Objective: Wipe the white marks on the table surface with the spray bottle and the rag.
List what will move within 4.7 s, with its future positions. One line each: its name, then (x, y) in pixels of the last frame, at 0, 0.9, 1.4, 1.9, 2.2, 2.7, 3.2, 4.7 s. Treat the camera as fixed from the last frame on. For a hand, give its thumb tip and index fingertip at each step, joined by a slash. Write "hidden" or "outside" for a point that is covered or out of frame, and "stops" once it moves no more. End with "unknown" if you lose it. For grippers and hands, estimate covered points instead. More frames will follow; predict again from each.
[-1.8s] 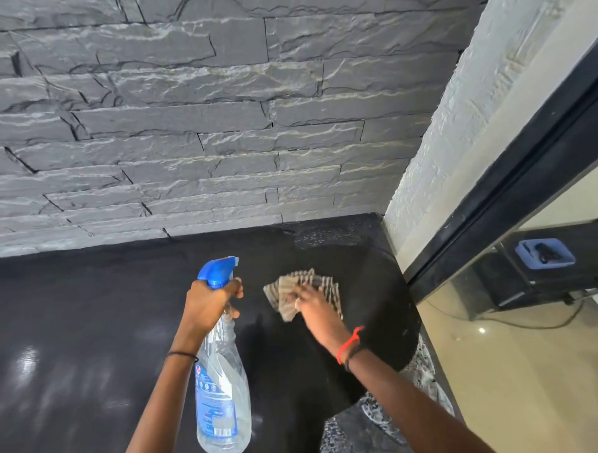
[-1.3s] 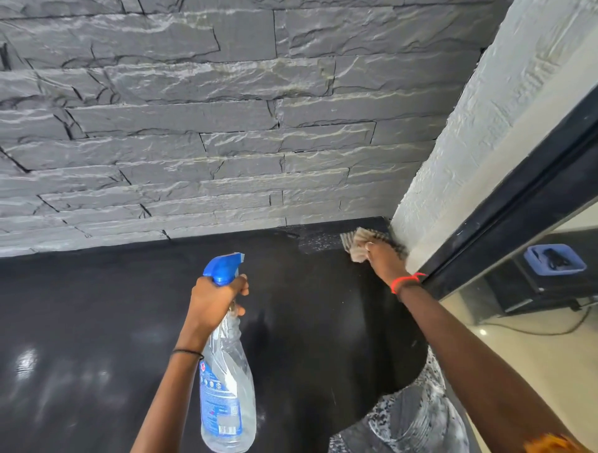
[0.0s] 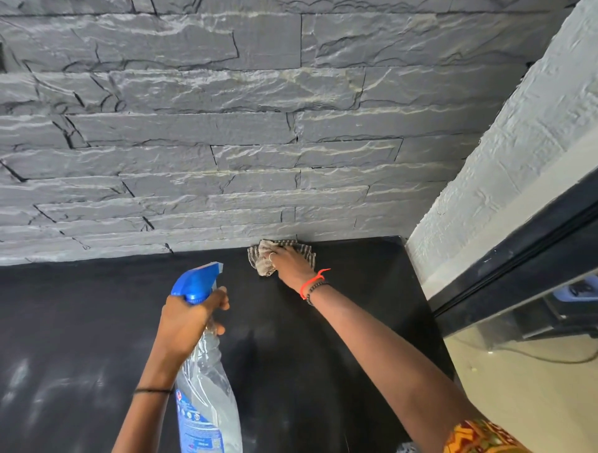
clear spray bottle with blue nozzle: (204, 383) (224, 429) outside outside outside outside outside outside
checkered rag: (278, 257) (325, 322) (409, 321) (388, 412) (431, 399) (428, 396) (420, 407) outside
left hand: (223, 290)/(221, 293) (246, 325)/(245, 329) (243, 378)/(242, 390) outside outside outside outside outside
right hand: (285, 262)/(270, 255) (324, 334)/(308, 330) (406, 325)/(388, 312) (385, 419)/(368, 405) (438, 416)/(412, 405) (444, 416)/(419, 389) (430, 427)/(412, 405) outside

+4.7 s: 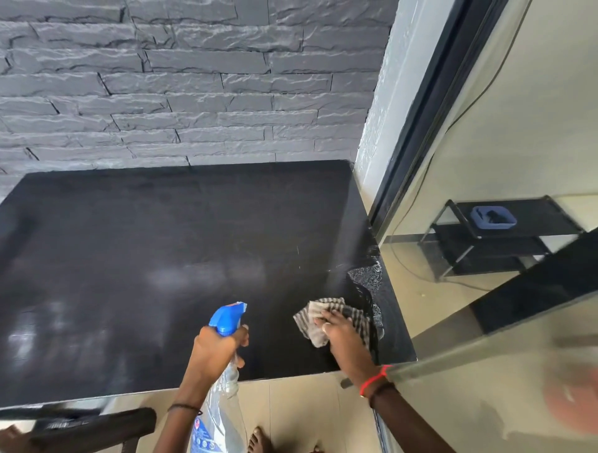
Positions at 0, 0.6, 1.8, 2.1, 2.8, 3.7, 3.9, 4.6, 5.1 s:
clear spray bottle with blue nozzle: (221, 402) (286, 373) (287, 386) (275, 360) (229, 298) (207, 271) (209, 271) (204, 286) (210, 268)
checkered rag: (330, 321) (376, 361) (360, 308) (367, 339) (370, 277) (323, 219) (292, 264) (281, 300) (340, 224)
left hand: (244, 330)/(242, 338) (318, 304)/(315, 313) (326, 326)/(324, 327) (304, 294)/(298, 298) (247, 238)/(247, 240) (222, 218)/(220, 219) (221, 219)/(220, 220) (215, 226)/(216, 227) (224, 214)/(224, 217)
right hand: (330, 334)/(314, 333) (374, 382)/(363, 361) (352, 310)/(345, 300) (359, 387)/(350, 349) (369, 283)/(361, 274) (322, 225)/(317, 220) (287, 276)/(279, 279) (275, 315)/(269, 322) (334, 228)/(329, 222)

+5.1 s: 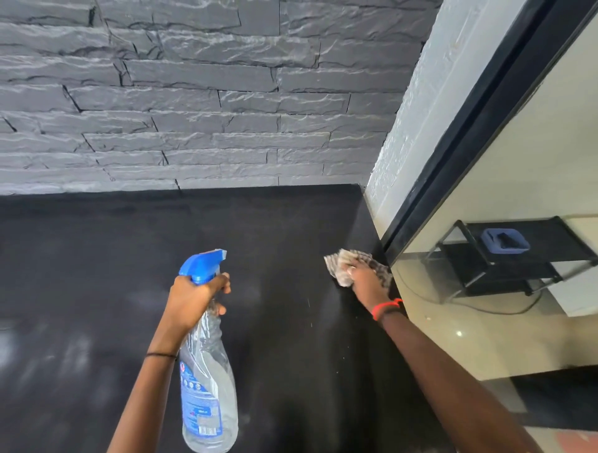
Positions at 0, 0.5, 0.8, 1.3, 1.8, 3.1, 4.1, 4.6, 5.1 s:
clear spray bottle with blue nozzle: (206, 358) (210, 323) (220, 312) (207, 301) (208, 280) (179, 310) (65, 315) (24, 309) (12, 319)
checkered rag: (356, 269) (349, 361) (336, 281) (356, 280) (293, 250) (309, 222) (195, 267) (269, 217) (168, 292)
left hand: (224, 278)/(224, 284) (225, 252)/(224, 254) (231, 243)/(232, 245) (215, 236)/(214, 237) (210, 223)/(210, 223) (181, 246)/(180, 248) (80, 246)/(78, 250) (52, 244)/(43, 250) (34, 252)/(31, 259)
right hand: (350, 275)/(343, 264) (341, 373)/(323, 364) (330, 289)/(317, 282) (356, 292)/(344, 284) (297, 259)/(285, 263) (306, 228)/(295, 221) (191, 277)/(182, 278) (263, 220)/(256, 222) (162, 313)/(153, 307)

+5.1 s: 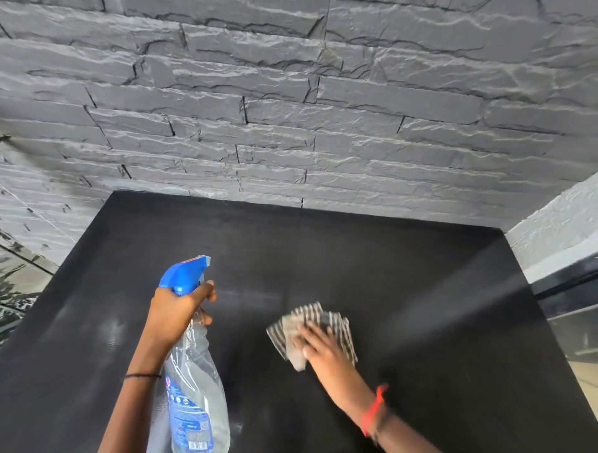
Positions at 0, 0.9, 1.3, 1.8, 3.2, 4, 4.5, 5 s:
clear spray bottle with blue nozzle: (193, 364) outside outside outside outside (11, 407) (68, 342) (65, 332)
checkered rag: (310, 335) (375, 441) (305, 442) (375, 449) outside (297, 333) (218, 292) (258, 221)
left hand: (210, 285)/(208, 293) (226, 349)/(226, 360) outside outside outside (48, 303)/(41, 306) (91, 257)/(87, 263) (91, 256)/(82, 261)
right hand: (308, 362)/(293, 349) (370, 443)/(348, 427) outside outside/(354, 450) outside (291, 343)/(283, 330) (218, 310)/(207, 308) (251, 225)/(246, 221)

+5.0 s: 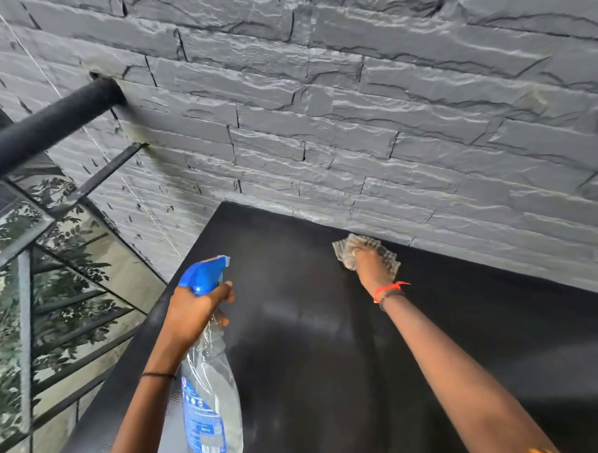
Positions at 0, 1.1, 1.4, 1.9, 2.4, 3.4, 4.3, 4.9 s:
clear spray bottle with blue nozzle: (208, 364) (94, 420) outside outside outside outside (53, 382) (44, 391)
checkered rag: (364, 255) (232, 343) (296, 329) outside (207, 432) outside (220, 301) (197, 247)
left hand: (232, 284)/(225, 289) (114, 326)/(114, 331) (75, 364)/(73, 366) outside outside outside (84, 297)/(85, 297) (69, 310)/(66, 301)
right hand: (356, 259)/(349, 253) (226, 373)/(222, 376) (293, 338)/(284, 324) outside outside/(191, 444) outside (222, 315)/(214, 314) (190, 251)/(184, 251)

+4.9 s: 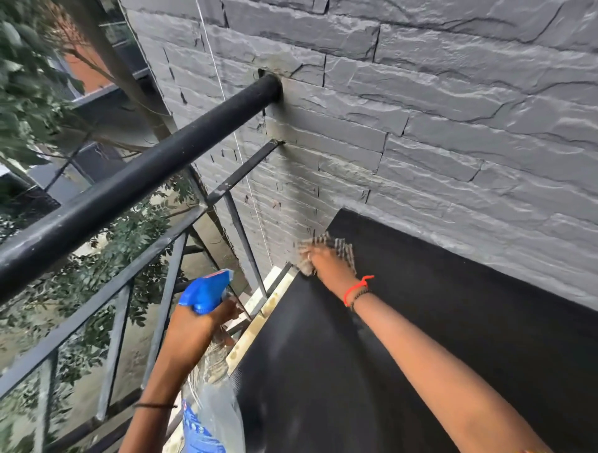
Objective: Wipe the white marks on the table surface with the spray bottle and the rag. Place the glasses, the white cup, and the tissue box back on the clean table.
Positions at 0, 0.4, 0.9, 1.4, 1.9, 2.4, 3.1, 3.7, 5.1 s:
clear spray bottle with blue nozzle: (210, 383) (193, 424) outside outside outside outside outside outside outside
checkered rag: (324, 255) (340, 388) (275, 425) outside outside outside outside outside outside
left hand: (232, 305)/(229, 294) (217, 328)/(213, 324) outside outside outside outside outside outside outside
right hand: (319, 259)/(310, 257) (345, 416)/(331, 412) outside outside outside outside outside outside outside

